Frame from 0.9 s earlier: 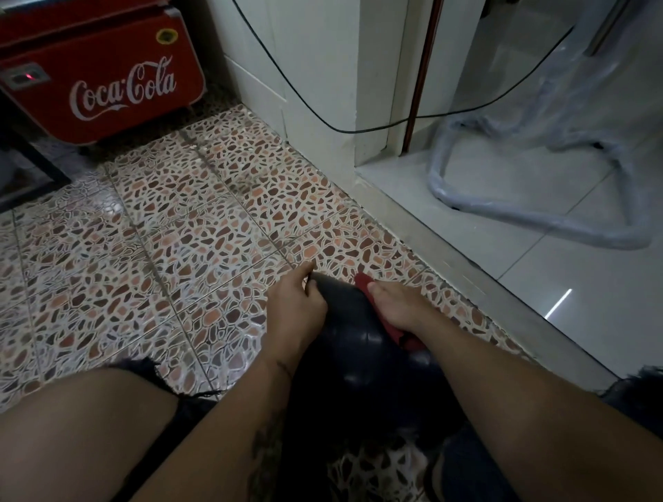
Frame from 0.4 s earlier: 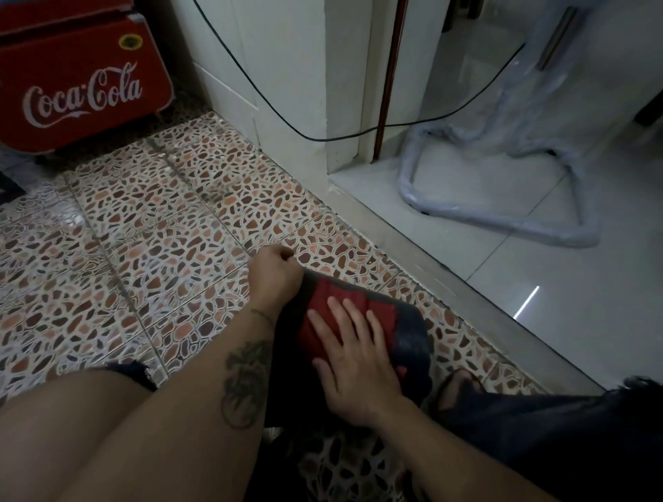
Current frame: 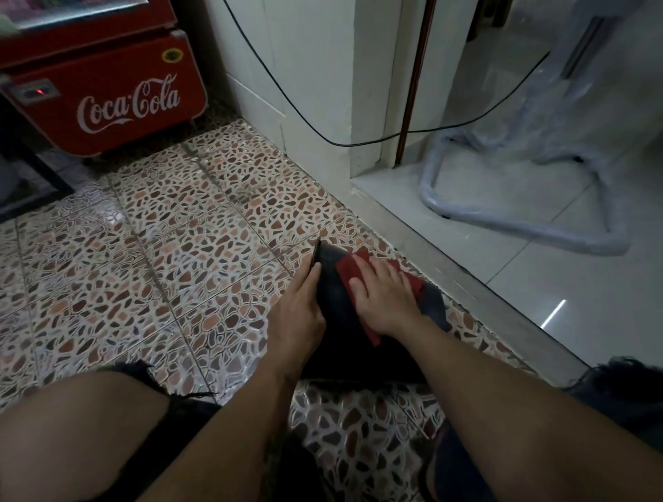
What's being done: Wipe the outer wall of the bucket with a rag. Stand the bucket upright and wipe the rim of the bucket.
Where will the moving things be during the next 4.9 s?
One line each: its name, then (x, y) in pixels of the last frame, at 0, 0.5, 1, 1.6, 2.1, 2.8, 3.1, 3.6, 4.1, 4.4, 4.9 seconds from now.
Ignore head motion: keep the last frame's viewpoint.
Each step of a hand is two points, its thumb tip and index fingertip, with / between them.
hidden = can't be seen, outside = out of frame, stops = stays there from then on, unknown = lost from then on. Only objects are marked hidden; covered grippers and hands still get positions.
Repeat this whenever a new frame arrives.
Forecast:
black plastic bucket: (363, 321) (366, 314) (361, 333) (356, 342) (359, 335) (362, 331) (361, 334) (346, 297) (301, 257) (298, 265) (298, 265)
red rag: (373, 290) (397, 290) (376, 308) (355, 291) (372, 314) (410, 304) (367, 288) (416, 283) (412, 289) (381, 288) (383, 296)
left hand: (310, 294)/(316, 260) (315, 279)/(320, 250) (317, 260)/(322, 246) (304, 281)/(321, 262) (304, 267)/(312, 251) (307, 274)/(313, 257) (307, 276)/(313, 257) (328, 245)/(326, 215) (354, 308)/(371, 273) (353, 283)/(358, 264) (365, 292)/(364, 286)
right hand: (356, 279)/(360, 257) (389, 264)/(393, 265) (346, 364)/(341, 310) (340, 265)/(346, 274) (344, 353)/(343, 302) (394, 279)/(402, 278) (349, 297)/(348, 276) (424, 263)/(413, 258) (411, 270)/(395, 256) (397, 272)/(383, 250) (398, 290)/(386, 247)

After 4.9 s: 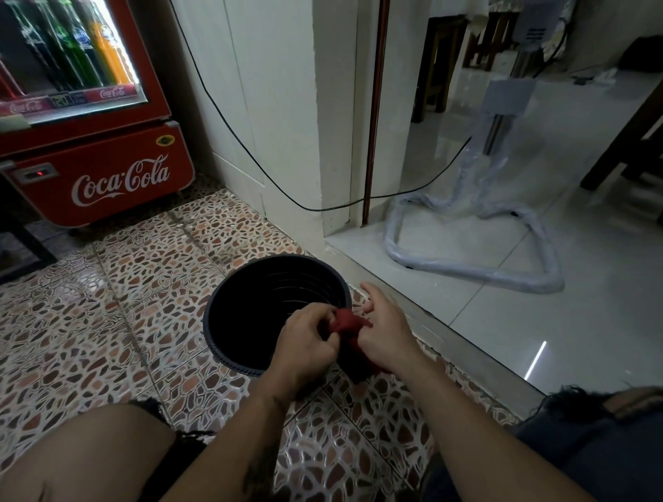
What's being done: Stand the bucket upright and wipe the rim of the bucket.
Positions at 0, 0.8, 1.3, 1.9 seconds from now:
red rag: (352, 340) (360, 344) (342, 349) (336, 341)
left hand: (336, 337)/(334, 332) (350, 324)/(345, 322) (325, 331)/(321, 329) (318, 362)/(314, 353)
right hand: (366, 334)/(352, 296) (364, 324)/(358, 291) (375, 299)/(354, 296) (348, 345)/(337, 319)

